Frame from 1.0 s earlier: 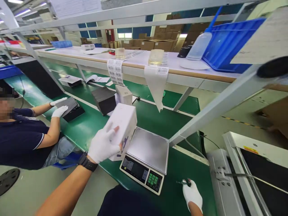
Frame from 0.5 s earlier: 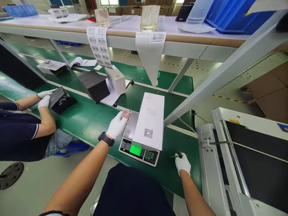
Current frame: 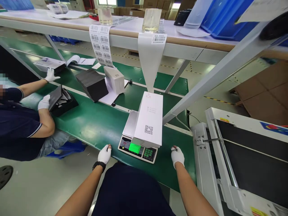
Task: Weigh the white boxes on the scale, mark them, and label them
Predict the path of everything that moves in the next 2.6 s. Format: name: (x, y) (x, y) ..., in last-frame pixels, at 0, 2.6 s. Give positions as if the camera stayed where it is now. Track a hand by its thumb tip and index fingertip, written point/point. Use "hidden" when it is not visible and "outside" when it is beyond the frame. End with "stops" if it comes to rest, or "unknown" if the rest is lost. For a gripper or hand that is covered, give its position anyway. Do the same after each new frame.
left hand: (110, 144)/(111, 144) (142, 66)/(142, 54)

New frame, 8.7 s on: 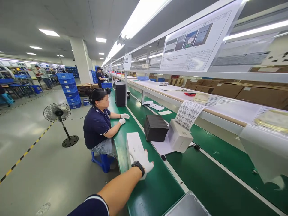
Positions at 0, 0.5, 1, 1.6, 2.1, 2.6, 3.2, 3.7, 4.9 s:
white product box: (135, 152) (136, 158) (136, 156) outside outside outside outside outside outside
left hand: (152, 160)/(146, 147) (141, 178)/(142, 163) (136, 160)/(124, 151) outside/(195, 210) (143, 210)/(143, 205) (160, 198)/(159, 194) outside outside (263, 123)/(255, 122)

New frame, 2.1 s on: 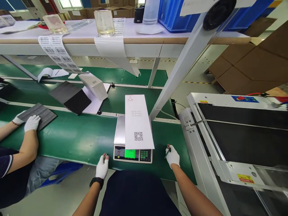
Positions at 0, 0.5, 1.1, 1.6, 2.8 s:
white product box: (138, 121) (138, 121) (140, 125) (140, 126) (132, 111)
green pen: (168, 152) (168, 127) (165, 98) (154, 88) (127, 68)
left hand: (107, 156)/(107, 153) (105, 142)/(106, 139) (138, 155)/(140, 147) (136, 153)/(138, 145) (97, 34)/(98, 37)
right hand: (167, 148)/(165, 144) (165, 124)/(163, 130) (146, 95)/(145, 100) (142, 92)/(141, 97) (121, 43)/(118, 38)

